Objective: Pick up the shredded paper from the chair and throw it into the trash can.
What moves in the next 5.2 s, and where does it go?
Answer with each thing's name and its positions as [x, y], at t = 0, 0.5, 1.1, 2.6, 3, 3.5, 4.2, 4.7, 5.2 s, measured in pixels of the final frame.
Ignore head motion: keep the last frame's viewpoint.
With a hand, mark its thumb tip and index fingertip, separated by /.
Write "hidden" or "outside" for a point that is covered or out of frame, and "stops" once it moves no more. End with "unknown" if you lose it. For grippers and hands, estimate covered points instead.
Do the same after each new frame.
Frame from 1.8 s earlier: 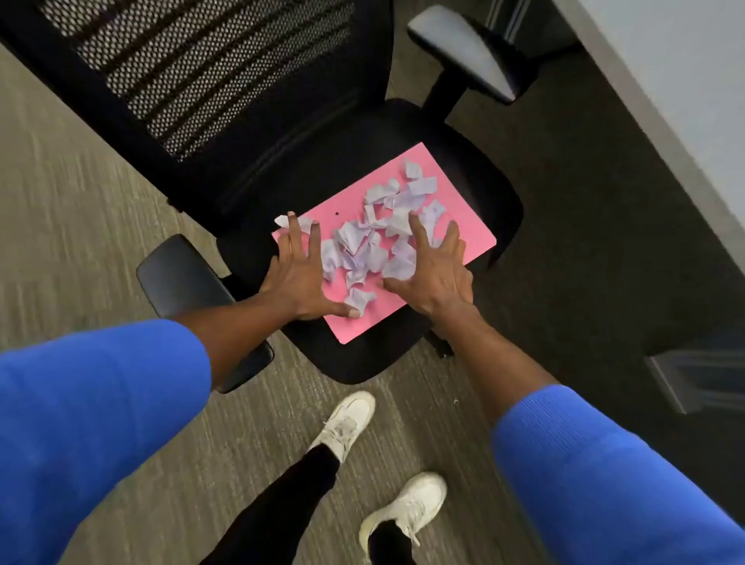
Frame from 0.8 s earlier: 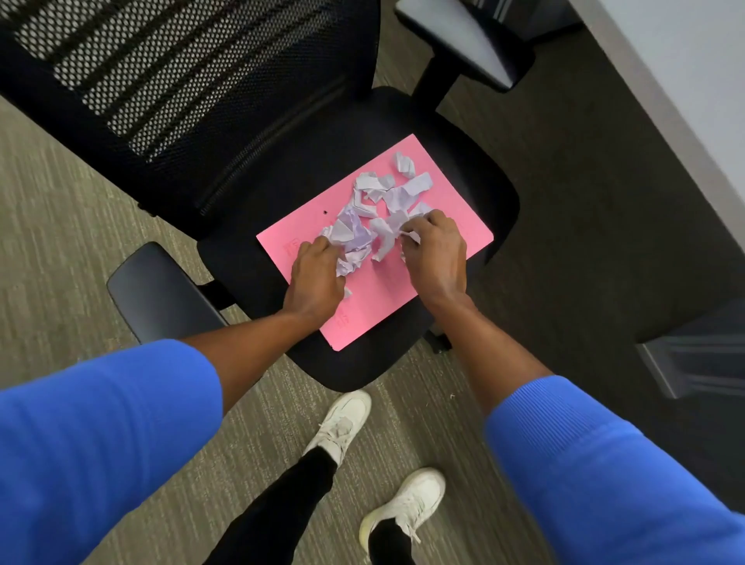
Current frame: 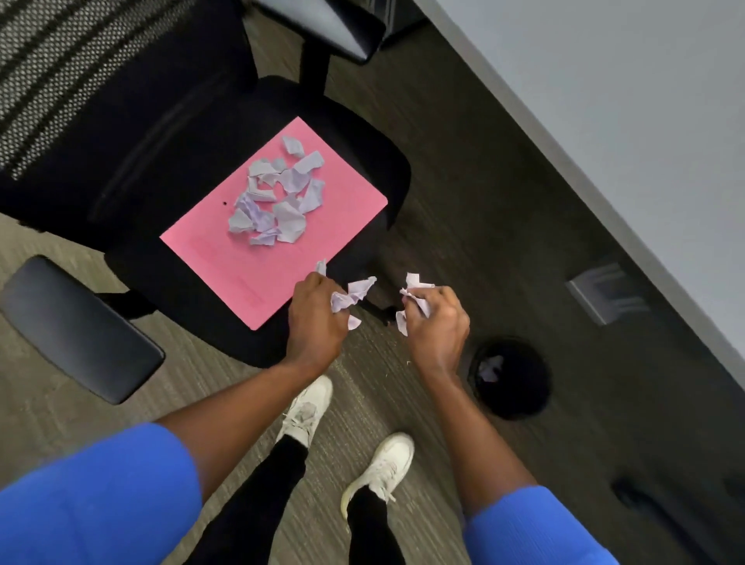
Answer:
bunch of white paper scraps: [346, 298] [477, 365] [517, 372] hidden hidden hidden hidden hidden hidden
bunch of white paper scraps: [413, 301] [515, 382] [538, 382] hidden hidden hidden hidden hidden hidden
bunch of white and lilac paper scraps: [253, 219] [253, 219] [253, 219] [253, 219] [253, 219] [258, 225] [331, 271] [460, 334] [513, 377]
bunch of white paper scraps: [296, 211] [296, 211] [296, 211] [296, 211] [296, 211] [289, 225] [383, 276] [493, 360] [545, 397]
left hand: [343, 313]/[343, 307] [469, 374]/[472, 364] [517, 377]/[513, 371] [377, 284]/[373, 283] [278, 251]/[241, 178] [266, 241]/[255, 216] [333, 281]/[326, 278] [462, 345]/[460, 333] [522, 384]/[510, 377]
right hand: [410, 300]/[411, 291] [515, 377]/[520, 373] [537, 376]/[541, 378] [413, 274]/[426, 248] [289, 245]/[297, 190] [283, 238]/[282, 216] [378, 280]/[377, 266] [485, 360]/[492, 357] [535, 394]/[542, 394]

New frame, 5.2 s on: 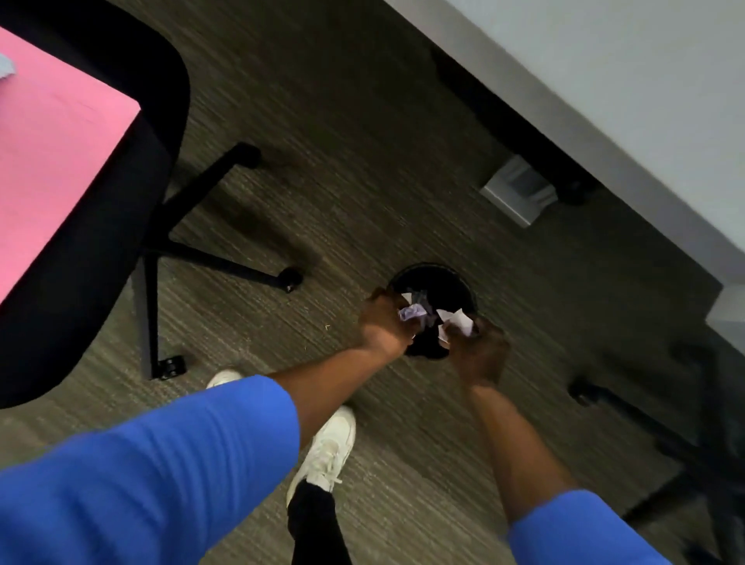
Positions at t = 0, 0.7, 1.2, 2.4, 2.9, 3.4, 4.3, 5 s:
bunch of white paper scraps: [455, 324] [426, 313] hidden hidden hidden hidden hidden hidden
small bunch of white paper scraps: outside outside outside outside outside [11, 190] [332, 278] [423, 315]
small bunch of white paper scraps: outside outside outside outside outside [101, 207] [383, 311] [439, 324]
left hand: [420, 316]/[407, 312] [417, 326]/[413, 321] [340, 303]/[340, 305] outside outside outside/[5, 186] [331, 282]/[331, 276] [435, 315]/[417, 319]
right hand: [443, 324]/[454, 322] [441, 330]/[450, 317] [371, 282]/[384, 255] outside outside [83, 217]/[84, 205] [374, 316]/[381, 323] [434, 335]/[452, 317]

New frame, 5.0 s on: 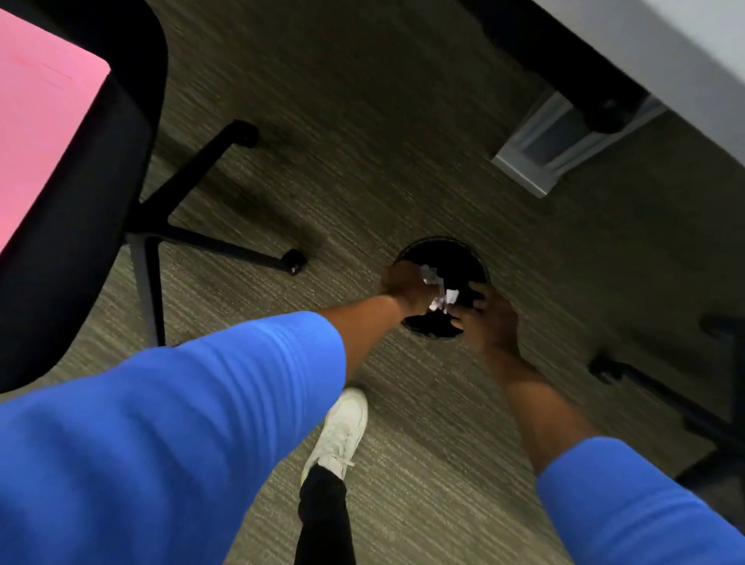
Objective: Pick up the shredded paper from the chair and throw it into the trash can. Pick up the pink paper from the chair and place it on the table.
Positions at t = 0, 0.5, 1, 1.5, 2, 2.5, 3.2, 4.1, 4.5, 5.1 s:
small bunch of white paper scraps: [449, 299] [434, 289] hidden hidden hidden hidden hidden hidden hidden hidden
pink paper folder: [37, 111] [37, 111] [37, 111] [37, 111] outside outside outside hidden hidden hidden
left hand: [444, 289]/[426, 294] [419, 294]/[404, 297] [285, 248]/[281, 258] outside outside outside outside unknown
right hand: [444, 311]/[463, 292] [426, 306]/[447, 278] [322, 295]/[349, 277] [79, 268]/[125, 221] outside/[62, 209] [10, 261]/[29, 187] [71, 257]/[86, 9] unknown

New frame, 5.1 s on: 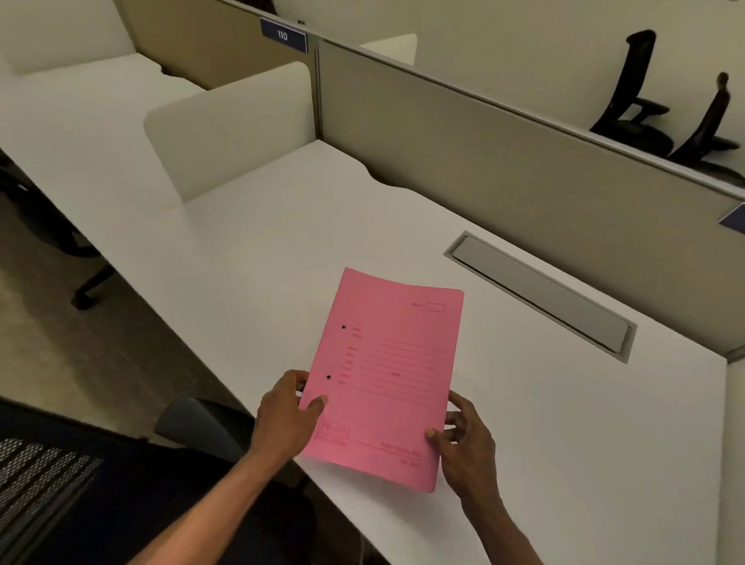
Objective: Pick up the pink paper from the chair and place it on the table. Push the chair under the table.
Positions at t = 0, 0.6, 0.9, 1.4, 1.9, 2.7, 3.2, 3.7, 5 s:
pink paper folder: [384, 375] [409, 299] [408, 278] [403, 246] [410, 238] [401, 234] stops
left hand: [323, 394]/[313, 378] [368, 302]/[358, 293] [374, 281]/[356, 264] [398, 267]/[374, 240] [402, 257]/[383, 228] [396, 279]/[379, 261] [313, 374]/[307, 374] outside/[251, 562] outside
right hand: [430, 430]/[444, 391] [439, 336]/[450, 309] [431, 309]/[441, 291] [427, 272]/[440, 260] [418, 271]/[429, 260] [412, 301]/[421, 288] [415, 380]/[417, 361] [409, 538]/[415, 511] outside

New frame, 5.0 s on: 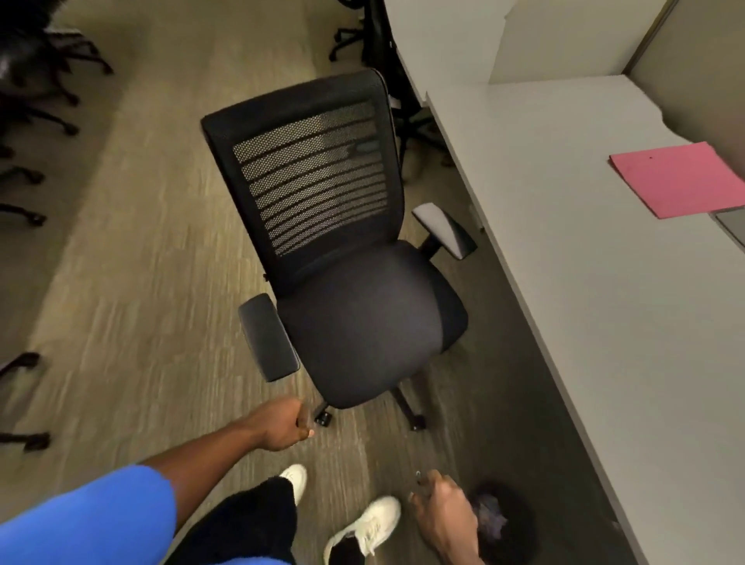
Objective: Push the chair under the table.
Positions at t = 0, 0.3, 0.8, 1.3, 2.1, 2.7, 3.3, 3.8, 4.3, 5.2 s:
black mesh-back office chair: [347, 262] [347, 262] [347, 262] [297, 232] [256, 254] [181, 279] [215, 275] [232, 254] [301, 238] [415, 212]
left hand: [311, 432]/[297, 435] [274, 392]/[259, 397] [221, 267]/[214, 270] [228, 165]/[239, 165] [158, 228]/[196, 237] [108, 191]/[162, 201] [192, 190]/[203, 181] [227, 162]/[232, 167] [289, 153]/[291, 161] [411, 127]/[410, 135]
right hand: [409, 491]/[419, 480] [367, 451]/[377, 437] [271, 368]/[287, 356] [258, 360]/[277, 333] [249, 356]/[278, 328] [118, 295]/[195, 271] [206, 333]/[236, 305] [224, 326]/[254, 303] [299, 302]/[327, 288] [417, 269]/[443, 263]

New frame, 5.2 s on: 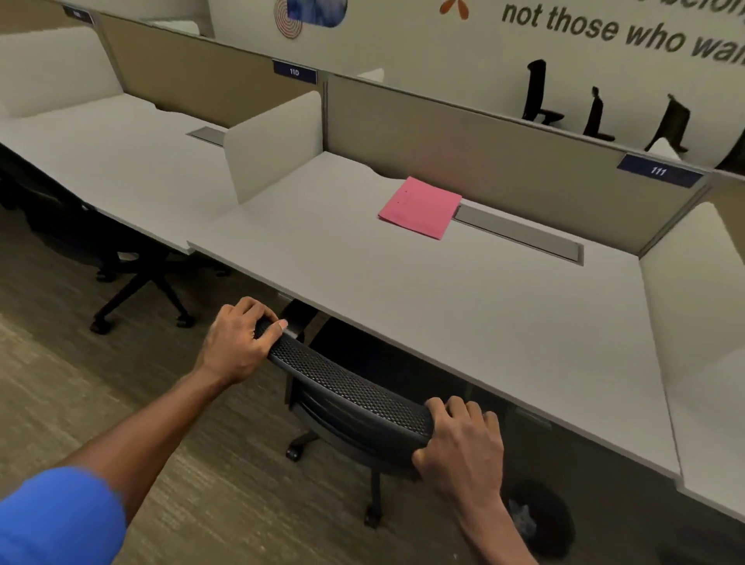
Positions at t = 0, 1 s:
black mesh-back office chair: [363, 402] [387, 363]
left hand: [282, 325]/[274, 326] [334, 285]/[322, 289]
right hand: [426, 456]/[432, 424] [475, 384]/[470, 359]

